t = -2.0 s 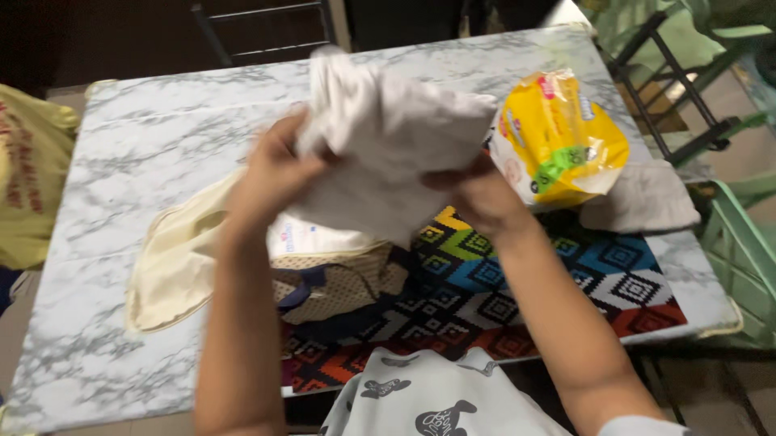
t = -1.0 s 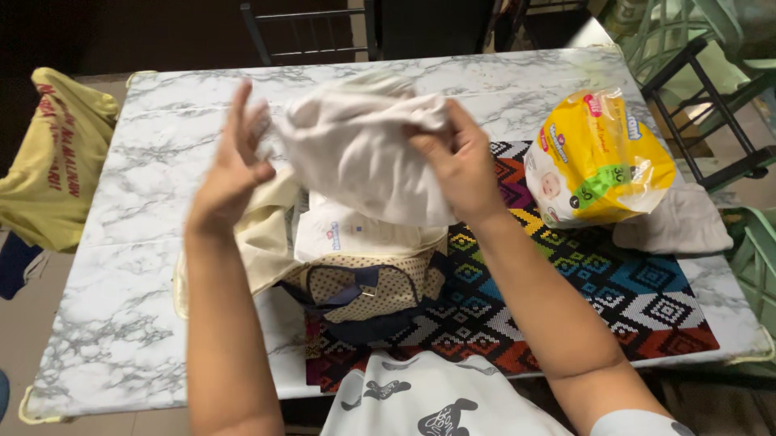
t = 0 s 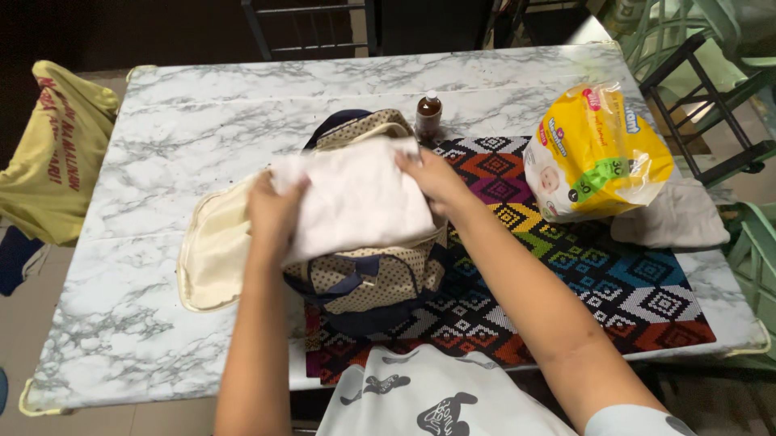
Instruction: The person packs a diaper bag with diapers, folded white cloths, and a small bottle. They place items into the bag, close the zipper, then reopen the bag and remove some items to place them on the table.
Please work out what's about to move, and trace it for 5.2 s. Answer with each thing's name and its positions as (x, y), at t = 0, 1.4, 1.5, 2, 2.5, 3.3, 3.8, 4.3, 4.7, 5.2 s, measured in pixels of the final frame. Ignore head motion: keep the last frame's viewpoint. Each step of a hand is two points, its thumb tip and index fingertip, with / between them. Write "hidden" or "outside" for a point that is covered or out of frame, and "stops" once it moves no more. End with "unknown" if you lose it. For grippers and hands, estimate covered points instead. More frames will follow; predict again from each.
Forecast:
off-white folded cloth with tag: (674, 217) (674, 217) (674, 217) (674, 217) (674, 217) (674, 217) (674, 217) (674, 217) (682, 206) (678, 246)
beige dotted diaper bag with navy trim: (366, 242) (366, 242) (366, 242) (366, 242) (366, 242) (374, 225) (362, 222) stops
left hand: (308, 173)/(275, 163) (362, 220)/(346, 175) (382, 232)/(365, 158) (382, 248)/(369, 174) (382, 247)/(371, 172) (455, 211)/(447, 173) (555, 248)/(554, 208) (570, 266)/(569, 226) (580, 262)/(576, 226) (595, 255)/(584, 239)
right hand: (392, 153)/(389, 151) (375, 200)/(384, 158) (363, 200)/(375, 149) (362, 225)/(381, 168) (363, 227)/(380, 168) (457, 220)/(451, 197) (562, 249)/(565, 237) (657, 243)/(658, 246) (680, 218)/(666, 224) (705, 256)/(694, 245)

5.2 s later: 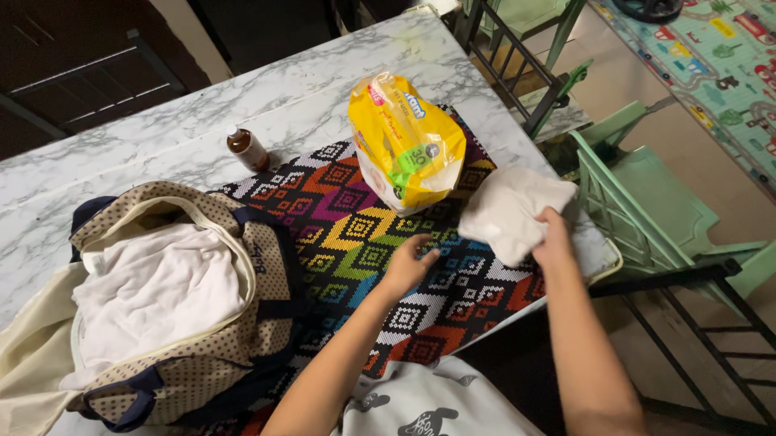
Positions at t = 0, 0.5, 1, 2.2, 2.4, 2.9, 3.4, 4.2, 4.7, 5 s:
off-white folded cloth with tag: (515, 212) (467, 303) (298, 308) (90, 319) (64, 327) (69, 325) (67, 324) (46, 313) stops
left hand: (437, 253)/(429, 237) (413, 259)/(430, 257) (263, 296)/(286, 268) (72, 322)/(5, 320) (85, 308)/(33, 281) (125, 312)/(93, 276) (131, 311)/(98, 276) (176, 380)/(167, 318) (173, 373)/(162, 311) (171, 371)/(163, 311)
right hand: (538, 214)/(531, 204) (508, 272)/(467, 247) (405, 256)/(348, 265) (164, 275)/(193, 226) (128, 291)/(139, 233) (118, 320)/(130, 261) (122, 320)/(131, 261) (232, 190)/(239, 169) (244, 166)/(256, 130) (240, 167)/(254, 134)

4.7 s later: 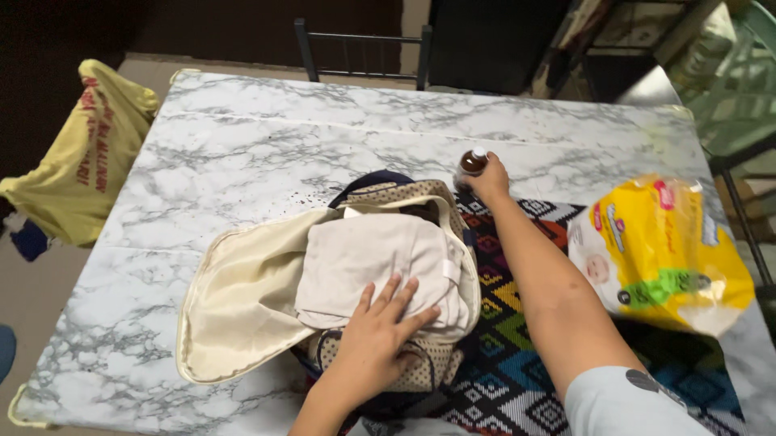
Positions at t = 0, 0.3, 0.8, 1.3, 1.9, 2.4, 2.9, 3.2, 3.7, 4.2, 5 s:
small brown bottle with white cap: (472, 167) (472, 169) (500, 208) (522, 316) (523, 351) (528, 383) (505, 406) (463, 382) (452, 378) (436, 382) (448, 366)
beige dotted diaper bag with navy trim: (386, 288) (386, 288) (386, 288) (387, 286) (404, 253) (410, 259) (403, 249) (407, 249) stops
left hand: (412, 364)/(438, 308) (415, 363)/(439, 309) (413, 366)/(439, 308) (409, 343)/(417, 329) (443, 286)/(453, 274) (437, 399)/(444, 364) outside/(433, 387) outside/(434, 397) outside/(432, 401) outside/(433, 402) outside/(436, 427)
right hand: (463, 179)/(490, 153) (459, 178)/(487, 155) (485, 220)/(515, 195) (505, 331)/(532, 297) (506, 365)/(536, 328) (507, 398)/(535, 355) (484, 429)/(502, 365) (444, 407)/(461, 343) (440, 401)/(454, 350) (437, 402)/(441, 355) (446, 388)/(455, 352)

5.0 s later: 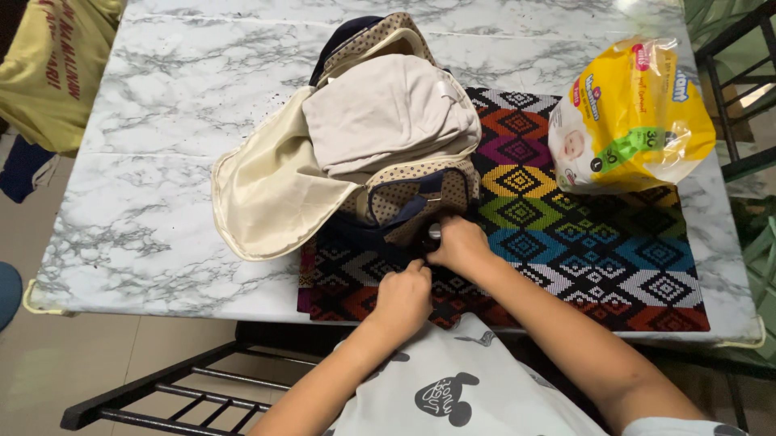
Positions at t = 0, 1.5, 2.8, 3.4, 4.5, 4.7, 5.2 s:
beige dotted diaper bag with navy trim: (393, 145) (399, 152) (386, 140) stops
left hand: (419, 293)/(423, 280) (177, 141)/(198, 122) (364, 112)/(371, 103) (403, 240)/(406, 226) (399, 276)/(399, 266) (398, 272)/(397, 262) (381, 261)/(382, 247)
right hand: (432, 258)/(439, 228) (460, 150)/(456, 141) (451, 132)/(458, 137) (454, 128)/(457, 139) (362, 245)/(372, 221) (367, 237)/(377, 225) (377, 227)/(390, 223)

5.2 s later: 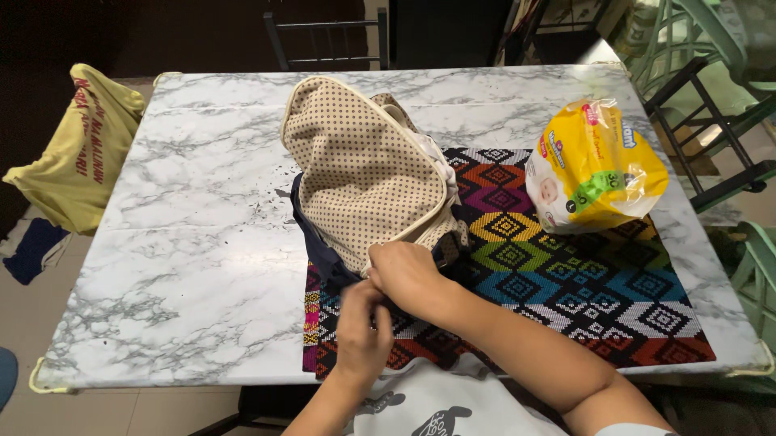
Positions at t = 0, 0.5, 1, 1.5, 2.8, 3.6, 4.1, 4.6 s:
left hand: (376, 302)/(376, 289) (365, 284)/(360, 268) (367, 279)/(363, 268) (366, 278)/(362, 269) (422, 253)/(426, 243) (421, 252)/(428, 240) (446, 230)/(420, 226) (445, 220)/(430, 217)
right hand: (372, 271)/(383, 266) (365, 280)/(376, 277) (385, 264)/(396, 265) (430, 229)/(437, 226) (459, 219)/(466, 218) (407, 206)/(424, 205) (433, 196)/(432, 188) (452, 218)/(452, 211)

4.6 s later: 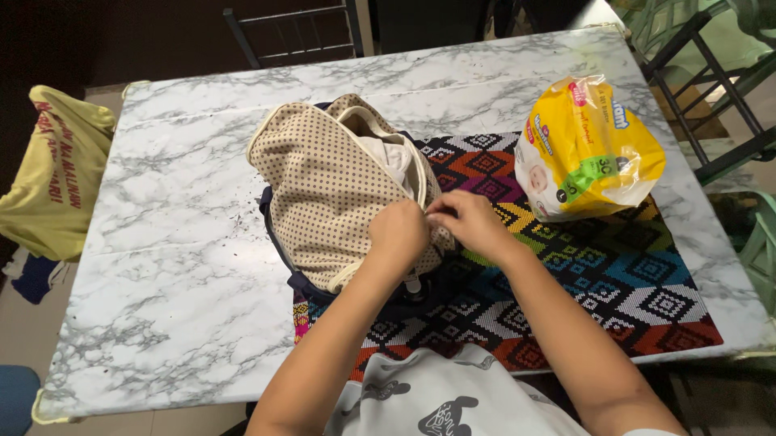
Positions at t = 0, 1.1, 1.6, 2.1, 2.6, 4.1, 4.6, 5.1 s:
left hand: (428, 222)/(413, 220) (426, 235)/(424, 232) (336, 119)/(325, 116) (328, 97)/(326, 86) (342, 118)/(346, 96) (415, 201)/(414, 201) (372, 159)/(369, 163) (302, 127)/(296, 133)
right hand: (435, 220)/(435, 212) (409, 162)/(414, 157) (376, 153)/(379, 140) (363, 167)/(361, 166) (399, 175)/(393, 163) (376, 103)/(380, 102) (376, 118)/(381, 93) (404, 264)/(391, 245)

